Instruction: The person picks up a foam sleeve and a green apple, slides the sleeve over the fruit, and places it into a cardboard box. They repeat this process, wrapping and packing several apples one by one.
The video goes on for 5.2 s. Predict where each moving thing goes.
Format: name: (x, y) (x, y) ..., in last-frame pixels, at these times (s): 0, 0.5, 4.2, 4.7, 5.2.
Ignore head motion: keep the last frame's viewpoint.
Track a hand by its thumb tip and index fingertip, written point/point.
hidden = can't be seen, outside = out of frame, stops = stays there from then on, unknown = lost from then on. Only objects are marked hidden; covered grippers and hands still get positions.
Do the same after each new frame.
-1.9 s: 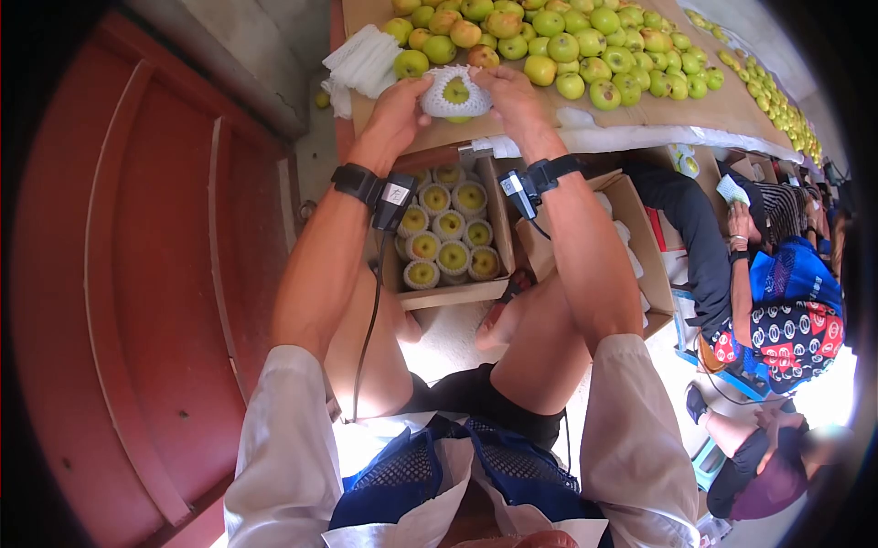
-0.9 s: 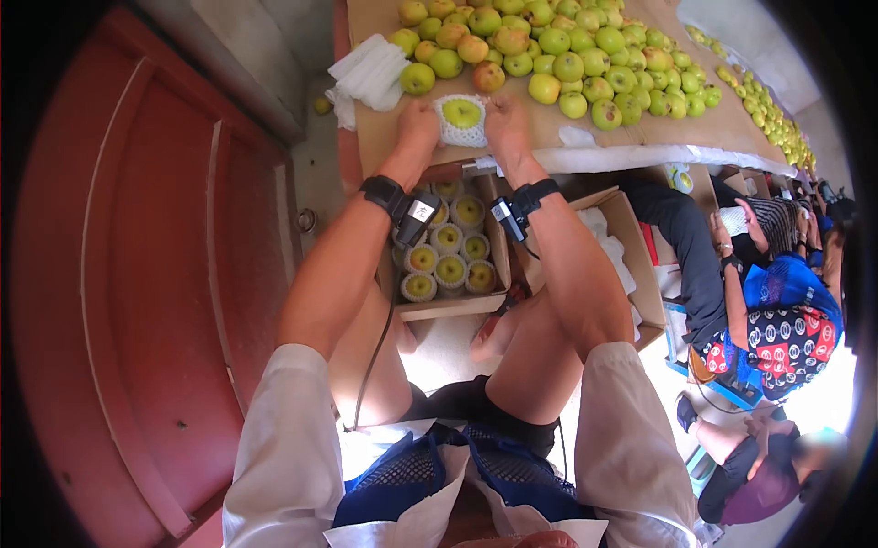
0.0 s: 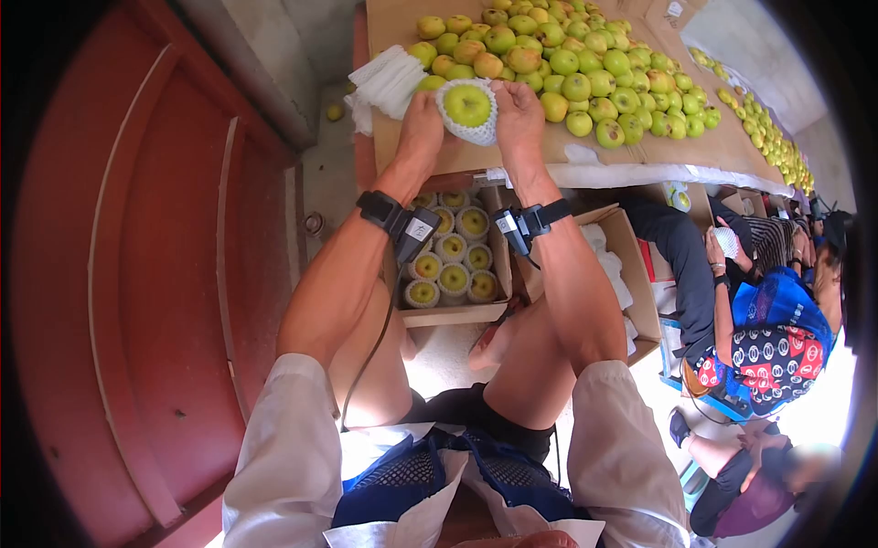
green apple: (466, 105) (451, 110) hidden hidden (405, 204)
white foam net sleeve: (468, 129) (453, 136) hidden hidden (405, 216)
left hand: (437, 92)/(448, 91) (413, 92)/(434, 94) unknown
right hand: (497, 82)/(492, 87) (481, 100)/(475, 90) unknown

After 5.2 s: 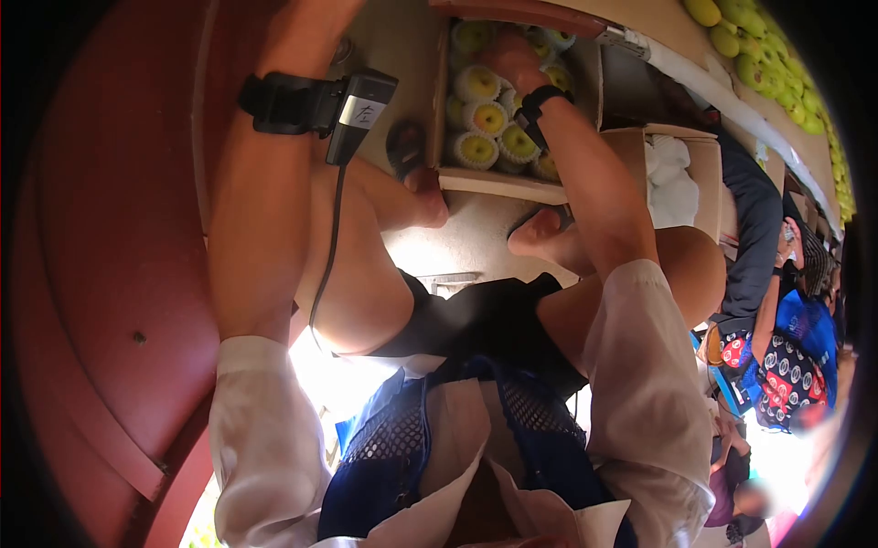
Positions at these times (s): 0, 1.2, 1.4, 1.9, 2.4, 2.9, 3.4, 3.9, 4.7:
white foam net sleeve: hidden hidden hidden hidden (689, 197) (723, 184) (761, 139) (754, 123) (757, 140)
left hand: outside outside outside outside (667, 23)/(669, 11) (702, 83)/(700, 76) (755, 148)/(741, 138) (752, 116)/(738, 117) (739, 116)/(720, 109)
right hand: (474, 51)/(503, 24) (627, 27)/(616, 15) (732, 33)/(717, 18) (752, 162)/(741, 151) (684, 208)/(693, 202) (728, 200)/(724, 195) (770, 165)/(759, 151) (780, 147)/(762, 120) (786, 163)/(776, 150)

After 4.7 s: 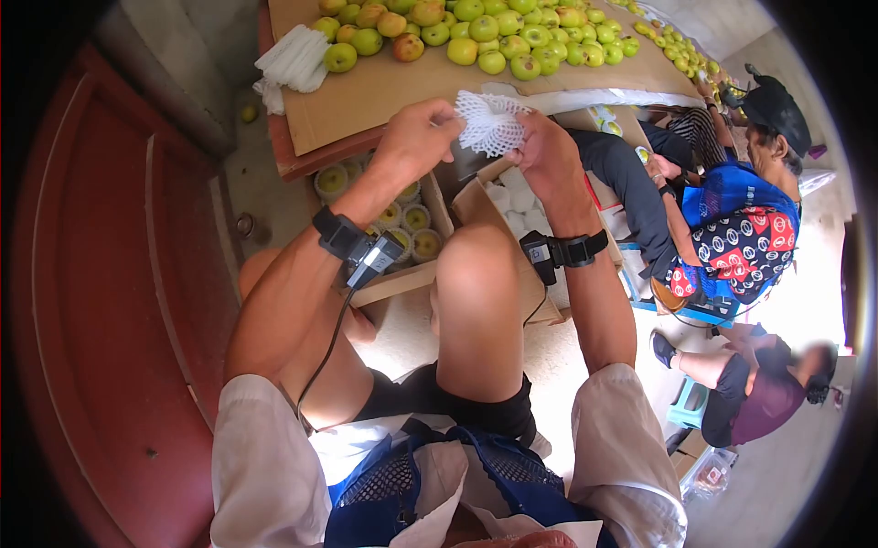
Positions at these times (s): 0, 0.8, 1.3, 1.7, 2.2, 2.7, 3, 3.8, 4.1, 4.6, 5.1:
white foam net sleeve: (490, 123) (498, 145) (504, 149) (506, 145) (472, 100) (475, 121) (476, 107) (470, 111) (473, 92) (441, 95) (449, 102)
left hand: (462, 124)/(456, 130) (489, 141)/(480, 135) (498, 146)/(486, 138) (494, 150)/(481, 139) (463, 101)/(454, 106) (451, 98)/(450, 109) (458, 93)/(452, 110) (446, 93)/(439, 95) (465, 105)/(457, 114) (443, 92)/(446, 90) (451, 104)/(456, 100)
right hand: (522, 114)/(509, 114) (510, 114)/(501, 109) (509, 113)/(504, 104) (513, 103)/(499, 101) (482, 111)/(498, 114) (499, 115)/(496, 106) (501, 110)/(500, 97) (497, 112)/(505, 100) (501, 97)/(508, 90) (477, 99)/(493, 90) (459, 95)/(475, 88)

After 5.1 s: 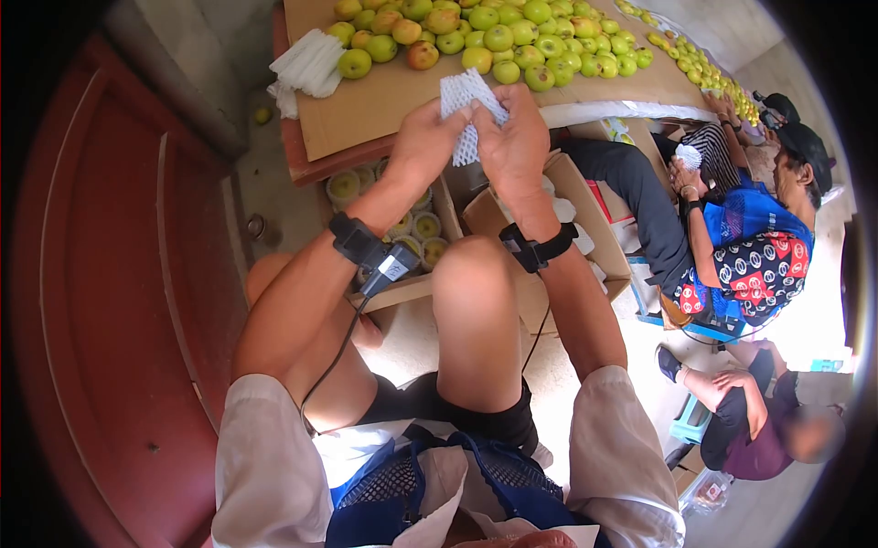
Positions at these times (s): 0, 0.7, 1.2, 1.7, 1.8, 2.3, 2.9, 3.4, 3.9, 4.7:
white foam net sleeve: (468, 112) (463, 111) (450, 112) (455, 118) (458, 121) (461, 131) (440, 139) (444, 142) (436, 142) (440, 159)
left hand: (469, 115)/(474, 110) (466, 131)/(477, 108) (453, 115)/(465, 105) (452, 92)/(469, 91) (458, 93)/(476, 92) (461, 76)/(478, 101) (455, 79)/(463, 103) (463, 88)/(468, 110) (457, 90)/(461, 110) (478, 106)/(464, 117)
right hand: (478, 106)/(495, 98) (474, 121)/(478, 95) (475, 131)/(460, 102) (483, 131)/(466, 115) (475, 139)/(454, 132) (469, 166)/(452, 169) (589, 240)/(585, 241) (581, 295)/(581, 291) (560, 286)/(568, 289) (586, 247)/(585, 247)

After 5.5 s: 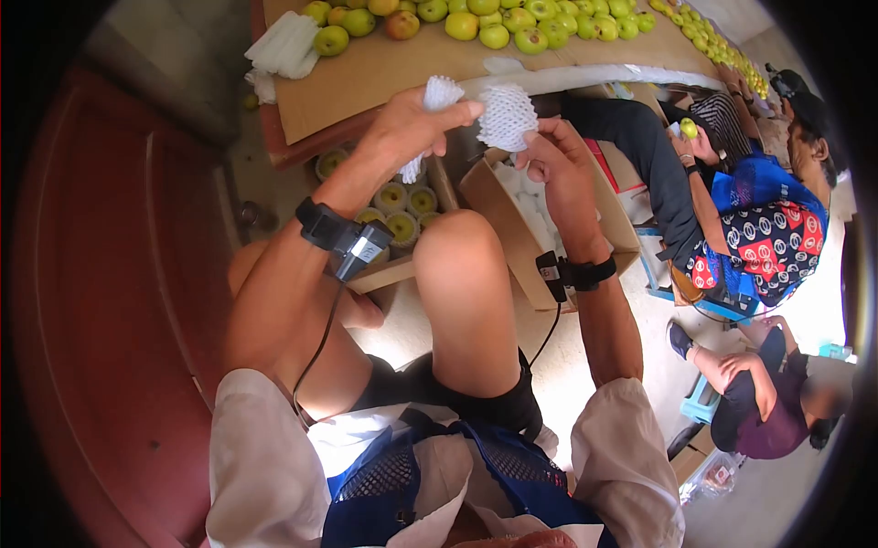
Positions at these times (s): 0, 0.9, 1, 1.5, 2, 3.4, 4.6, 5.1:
white foam net sleeve: (432, 110) (452, 115) (452, 115) (459, 129) (460, 137) (437, 125) (413, 127) (407, 124)
white foam net sleeve: (505, 116) (481, 133) (479, 134) (480, 141) (487, 144) (483, 130) (475, 101) (472, 104)
left hand: (482, 110)/(466, 121) (464, 133)/(461, 107) (465, 135)/(463, 111) (468, 143)/(467, 128) (466, 150)/(480, 130) (471, 118)/(467, 113) (438, 98)/(437, 115) (436, 99)/(438, 105)
right hand: (530, 136)/(530, 132) (486, 135)/(502, 108) (487, 135)/(499, 111) (496, 130)/(491, 119) (508, 137)/(498, 122) (502, 127)/(505, 104) (502, 121)/(507, 108) (511, 135)/(511, 123)

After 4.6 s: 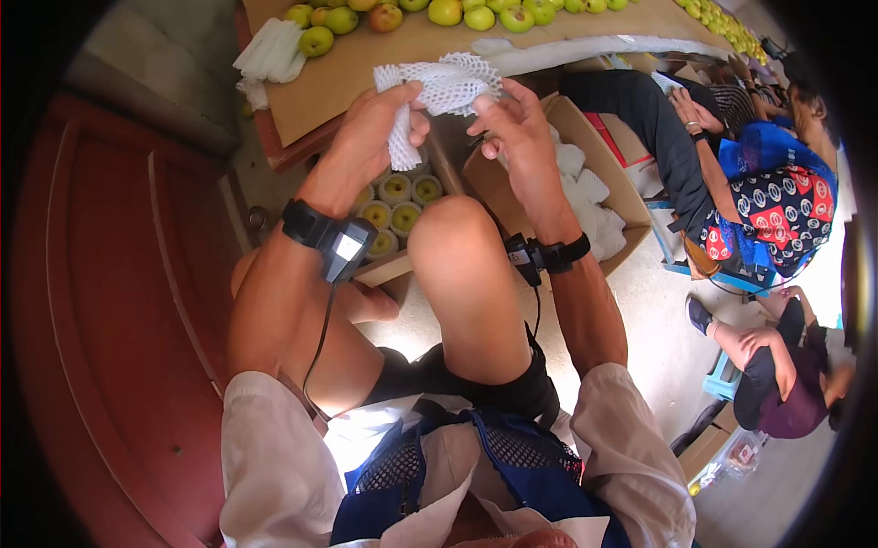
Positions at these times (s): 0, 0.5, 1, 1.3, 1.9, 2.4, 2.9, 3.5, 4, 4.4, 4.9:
white foam net sleeve: (398, 118) (391, 116) (433, 113) (438, 123) (428, 114) (402, 111) (414, 112) (411, 118) (419, 115) (426, 123) (420, 118)
white foam net sleeve: (457, 85) (456, 88) (472, 108) (485, 114) (474, 118) (485, 100) (468, 98) (461, 88) (461, 88) (447, 95) (437, 100)
left hand: (419, 86)/(421, 103) (417, 87)/(421, 93) (429, 124)/(441, 94) (425, 134)/(448, 104) (426, 127)/(443, 104) (442, 87)/(440, 93) (456, 92)/(450, 101) (443, 80)/(446, 94) (430, 93)/(440, 93) (435, 106)/(449, 94) (437, 91)/(444, 82)
right hand: (487, 102)/(492, 88) (500, 115)/(499, 102) (478, 112)/(497, 80) (504, 106)/(498, 92) (483, 124)/(489, 94) (490, 101)/(479, 90) (469, 107)/(482, 92) (466, 116)/(477, 86) (466, 113)/(477, 84) (458, 120)/(460, 92) (439, 125)/(450, 94)

